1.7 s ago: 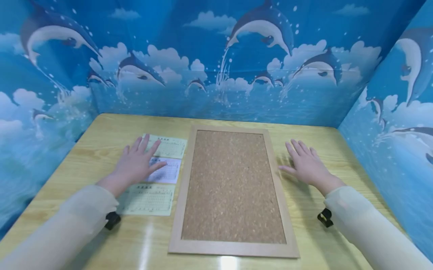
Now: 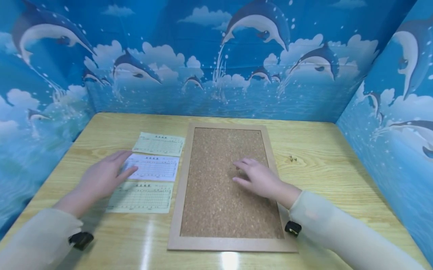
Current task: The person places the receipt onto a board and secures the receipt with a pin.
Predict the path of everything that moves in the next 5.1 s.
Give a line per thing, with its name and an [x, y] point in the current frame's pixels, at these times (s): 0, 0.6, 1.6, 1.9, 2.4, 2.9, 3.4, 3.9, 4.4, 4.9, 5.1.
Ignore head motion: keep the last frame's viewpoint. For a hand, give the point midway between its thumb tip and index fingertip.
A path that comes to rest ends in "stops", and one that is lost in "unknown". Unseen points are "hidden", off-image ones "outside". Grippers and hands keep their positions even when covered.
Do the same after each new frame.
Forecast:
left hand: [134, 159] [127, 165] [119, 180] [119, 185] [120, 186] [121, 186] [121, 188] [122, 187] [122, 189] stops
right hand: [232, 171] [213, 181] [180, 190] [175, 191] [177, 195] [175, 196] [176, 196] [175, 194] [173, 194] [167, 196] [162, 195]

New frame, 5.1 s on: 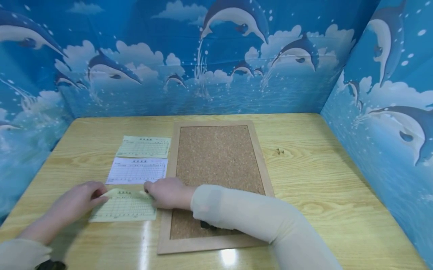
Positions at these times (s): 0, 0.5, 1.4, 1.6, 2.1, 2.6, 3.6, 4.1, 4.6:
pale green paper receipt: [127, 205] [126, 205] [124, 205] [124, 205] [127, 203] [133, 202] [145, 200] [152, 199] [157, 198]
left hand: [106, 199] [106, 199] [96, 201] [96, 200] [98, 197] [102, 196] [114, 194] [122, 193] [127, 191]
right hand: [149, 199] [148, 199] [156, 198] [156, 198] [159, 195] [166, 194] [177, 193] [183, 191] [189, 191]

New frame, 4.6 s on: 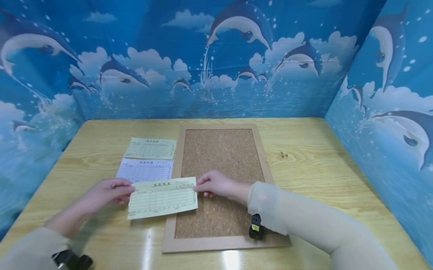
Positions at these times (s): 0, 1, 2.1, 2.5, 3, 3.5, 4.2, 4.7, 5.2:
pale green paper receipt: [163, 198] [178, 196] [195, 194] [201, 192] [205, 192] [208, 190] [214, 186] [216, 183] [218, 178]
left hand: [134, 190] [149, 189] [166, 185] [172, 184] [176, 182] [179, 181] [184, 180] [187, 177] [189, 173]
right hand: [193, 191] [207, 190] [223, 188] [229, 188] [233, 187] [236, 186] [242, 183] [243, 180] [246, 175]

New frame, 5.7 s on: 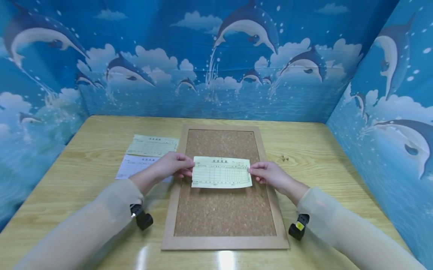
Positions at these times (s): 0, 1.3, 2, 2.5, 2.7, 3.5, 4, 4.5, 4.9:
pale green paper receipt: [221, 173] [222, 160] [223, 155] [224, 152] [224, 151] [223, 148] [223, 146] stops
left hand: [194, 165] [196, 154] [197, 148] [199, 147] [199, 146] [199, 143] [199, 142] [200, 145] [200, 146]
right hand: [248, 171] [248, 159] [248, 153] [249, 150] [249, 149] [247, 146] [245, 142] stops

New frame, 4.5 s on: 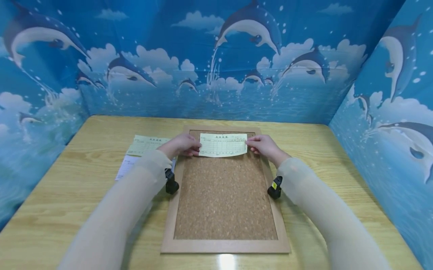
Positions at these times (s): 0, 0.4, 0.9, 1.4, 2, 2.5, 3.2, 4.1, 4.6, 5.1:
left hand: [201, 146] [201, 147] [201, 146] [201, 147] [201, 148] [200, 149] [201, 146] [215, 153] [218, 158] unknown
right hand: [246, 142] [245, 142] [246, 143] [245, 142] [246, 141] [245, 142] [246, 140] [237, 150] [234, 152] unknown

